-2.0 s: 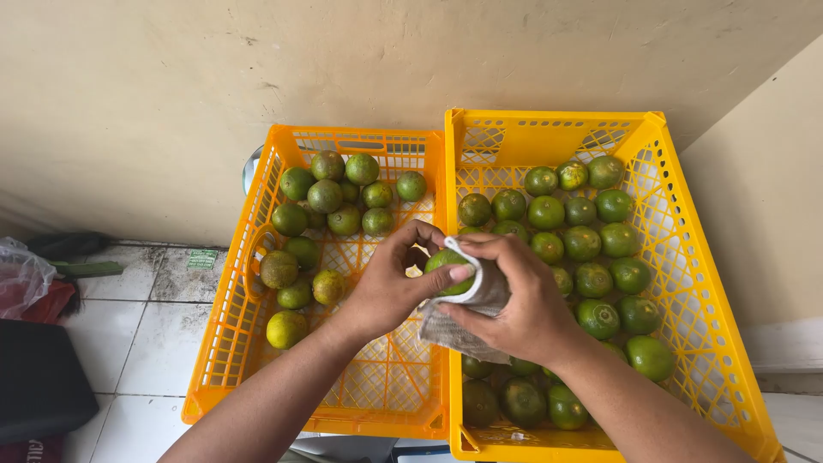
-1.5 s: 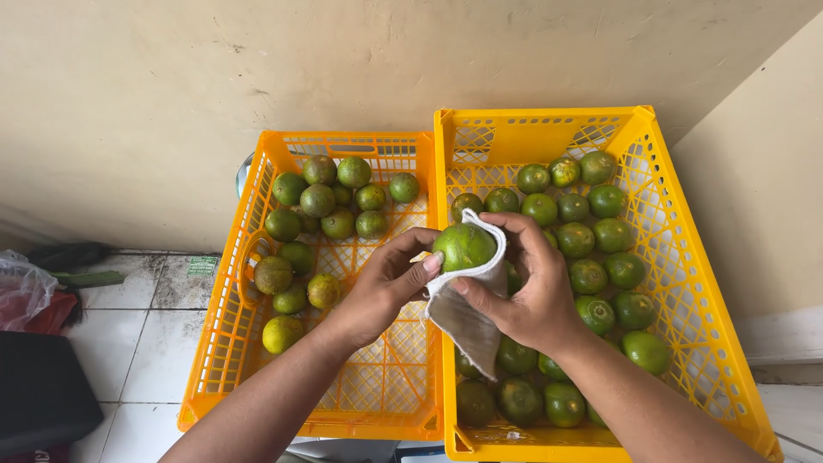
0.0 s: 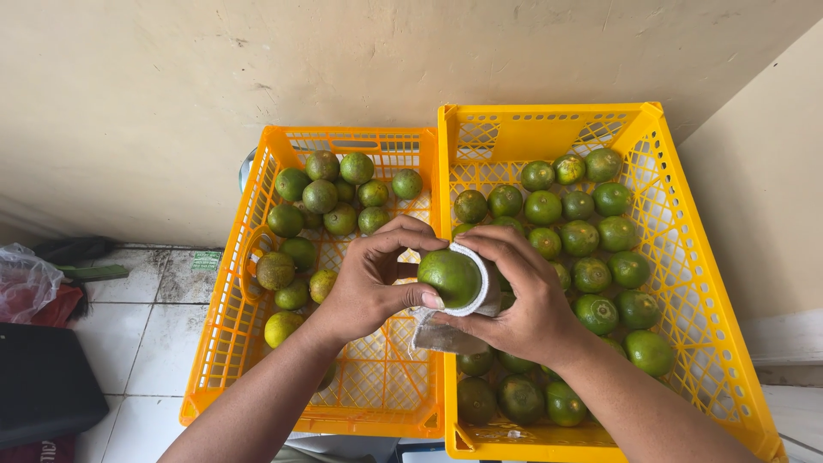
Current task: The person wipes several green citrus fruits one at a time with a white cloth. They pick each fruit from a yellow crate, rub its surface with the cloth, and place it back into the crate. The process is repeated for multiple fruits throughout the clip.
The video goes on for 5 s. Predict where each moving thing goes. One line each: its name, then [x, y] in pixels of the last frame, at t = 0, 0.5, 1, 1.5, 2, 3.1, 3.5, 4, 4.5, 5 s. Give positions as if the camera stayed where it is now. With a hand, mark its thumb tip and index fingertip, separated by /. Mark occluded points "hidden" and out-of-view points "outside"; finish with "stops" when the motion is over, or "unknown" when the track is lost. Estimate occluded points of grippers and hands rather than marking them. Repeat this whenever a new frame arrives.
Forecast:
white cloth: [463, 318] [462, 323] [457, 333] [464, 331] [467, 334] [451, 296] [462, 300] [462, 291] [470, 288] [462, 290]
large glossy green citrus fruit: [449, 278] [464, 265] [461, 268] [464, 263] [456, 276] [439, 247] [449, 248] [444, 254] [456, 241] [452, 253]
left hand: [441, 298]/[441, 246] [437, 268]/[440, 234] [449, 274]/[450, 245] [441, 270]/[452, 238] [460, 282]/[445, 255] [432, 253]/[427, 222] [439, 267]/[436, 215] [436, 260]/[444, 208] [450, 263]/[454, 215] [450, 270]/[458, 229]
right hand: [439, 312]/[458, 241] [448, 303]/[469, 239] [448, 305]/[465, 249] [452, 296]/[471, 237] [442, 306]/[455, 249] [468, 278]/[450, 212] [477, 268]/[473, 209] [483, 252]/[454, 211] [493, 247]/[475, 200] [477, 256]/[453, 213]

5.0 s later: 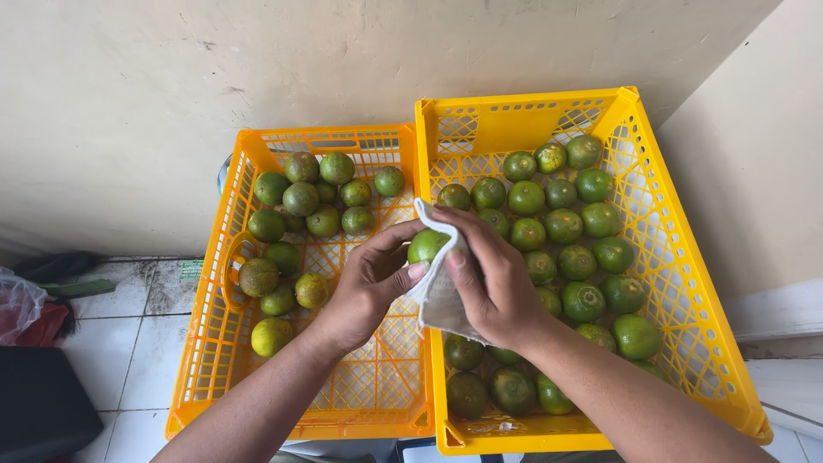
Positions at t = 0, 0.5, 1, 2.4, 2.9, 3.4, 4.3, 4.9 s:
large glossy green citrus fruit: [431, 251] [426, 243] [423, 245] [433, 233] [426, 240] [427, 244] [424, 237] [422, 247]
left hand: [431, 268]/[438, 226] [437, 254]/[439, 211] [399, 235]/[431, 212] [415, 248]/[413, 205] [395, 231]/[418, 208] [422, 253]/[433, 214] [426, 265]/[411, 220] [427, 250]/[430, 219]
right hand: [454, 253]/[429, 210] [442, 262]/[422, 219] [443, 262]/[431, 197] [450, 257]/[447, 196] [442, 263]/[442, 199] [445, 262]/[433, 205] [442, 258]/[437, 197] [425, 279]/[424, 216]

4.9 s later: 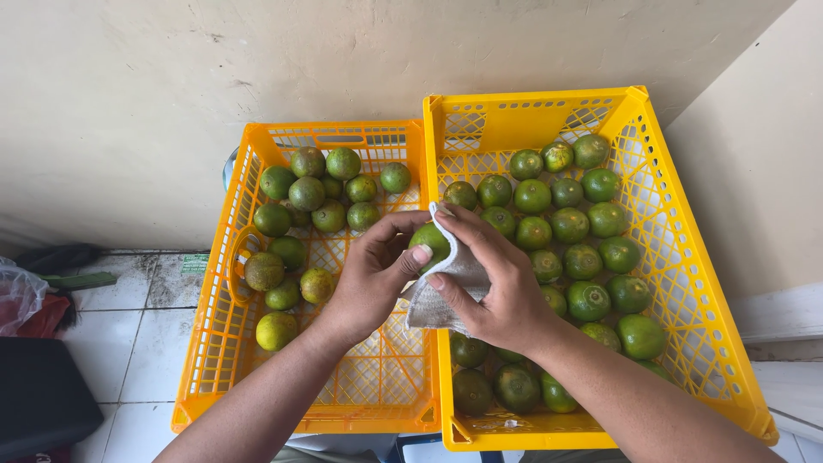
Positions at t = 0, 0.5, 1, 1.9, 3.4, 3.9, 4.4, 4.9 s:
white cloth: [444, 280] [452, 277] [447, 285] [440, 291] [454, 286] [449, 294] [435, 242] [415, 255]
large glossy green citrus fruit: [431, 244] [439, 235] [436, 237] [433, 248] [450, 241] [445, 247] [411, 213] [335, 180]
left hand: [435, 247]/[438, 216] [418, 235]/[431, 210] [424, 249]/[410, 198] [410, 232]/[428, 231] [443, 258]/[453, 212] [439, 255]/[448, 226] [403, 226]/[399, 204] [320, 190]/[316, 172]
right hand: [434, 276]/[434, 213] [445, 269]/[458, 198] [440, 267]/[445, 205] [437, 268]/[432, 208] [481, 246]/[462, 209] [457, 252]/[443, 215] [403, 332]/[442, 193] [394, 346]/[403, 282]

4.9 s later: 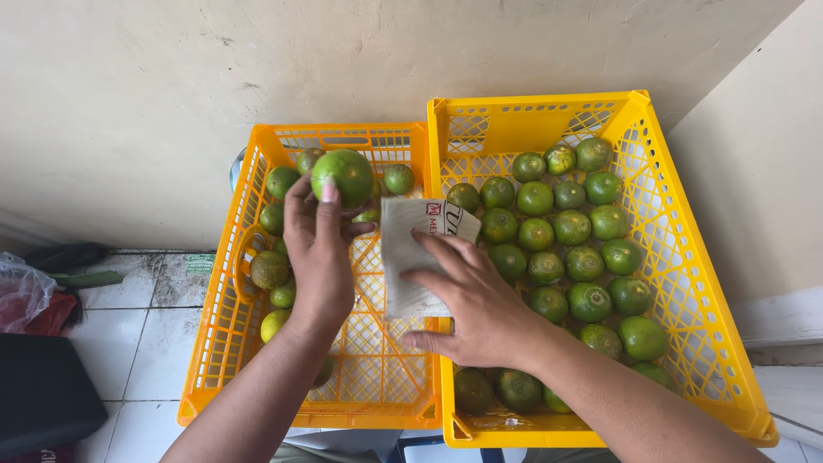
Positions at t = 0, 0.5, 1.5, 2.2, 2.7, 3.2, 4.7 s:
white cloth: [419, 255] [421, 282] [445, 281] [438, 274] [438, 274] [438, 274] [435, 303]
large glossy green citrus fruit: [342, 179] [415, 213] [481, 190] [495, 158] [493, 157] stops
left hand: [327, 188]/[323, 172] [396, 210]/[399, 193] [458, 220]/[448, 189] [488, 204]/[472, 168] [439, 176]/[431, 145] [312, 266]/[307, 253] [374, 253]/[375, 205]
right hand: [398, 343]/[407, 281] [436, 284]/[429, 255] [474, 212]/[486, 166] [495, 155]/[509, 139] [486, 149]/[487, 138] [332, 258]/[327, 238] [406, 272]/[410, 226]

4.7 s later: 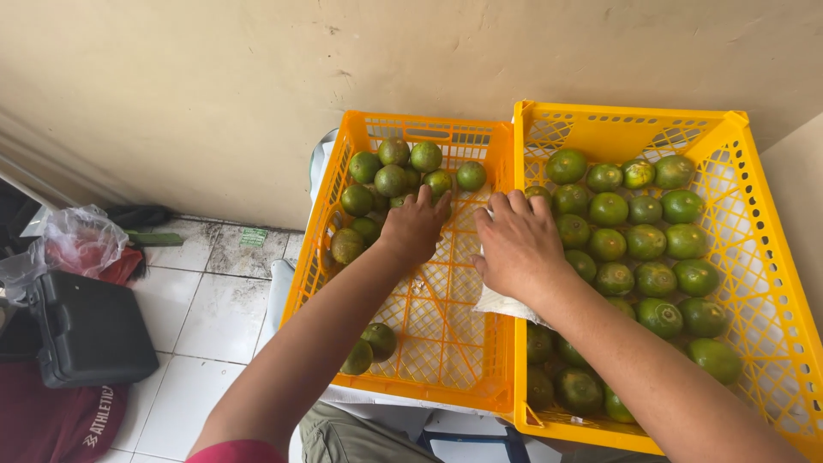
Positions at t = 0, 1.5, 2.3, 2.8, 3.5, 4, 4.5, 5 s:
white cloth: [504, 293] [542, 244] [562, 262] [562, 263] [560, 274] [565, 265] [558, 253] [564, 273]
dull green citrus fruit: [435, 210] [533, 198] [545, 224] [540, 232] [550, 222] [553, 224] [542, 224] [554, 220]
left hand: [437, 242]/[444, 198] [524, 204]/[528, 177] [522, 218]/[554, 227] [512, 221]/[533, 216] [534, 229]/[542, 196] [542, 247]/[552, 209] [508, 208]/[536, 199] [530, 236]/[534, 207]
right hand: [476, 262]/[484, 219] [598, 220]/[567, 194] [576, 240]/[564, 200] [571, 243]/[563, 212] [573, 244]/[565, 190] [572, 248]/[567, 193] [550, 253]/[564, 201] [580, 241]/[572, 186]

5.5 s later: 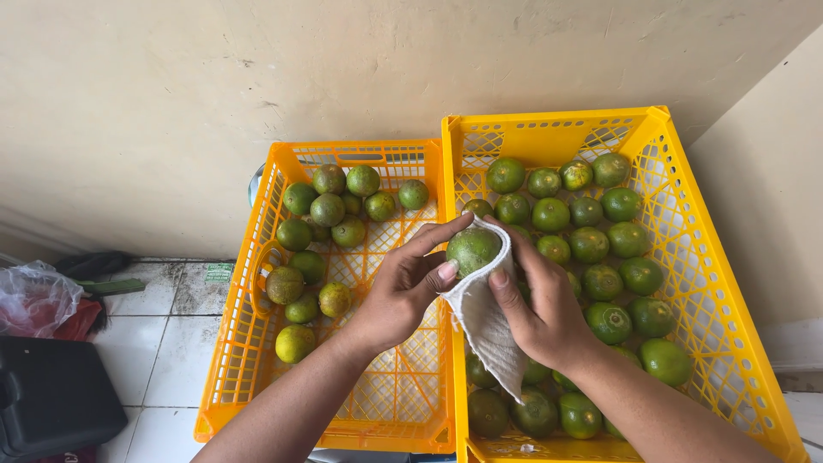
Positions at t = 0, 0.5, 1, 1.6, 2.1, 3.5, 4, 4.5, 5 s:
white cloth: [486, 309] [486, 304] [481, 300] [480, 297] [475, 296] [488, 312] [484, 317] [475, 302] [477, 300]
left hand: [457, 260]/[471, 218] [459, 264]/[471, 236] [469, 264]/[482, 231] [461, 262]/[469, 223] [441, 242]/[465, 223] [471, 273]/[477, 236] [465, 272]/[470, 240] [443, 249]/[459, 235] [437, 246]/[455, 232]
right hand: [496, 268]/[484, 215] [500, 273]/[491, 213] [495, 277]/[492, 214] [484, 285]/[494, 222] [474, 288]/[479, 222] [506, 262]/[485, 217] [500, 273]/[482, 223] [471, 287]/[471, 226] [476, 286]/[489, 222]

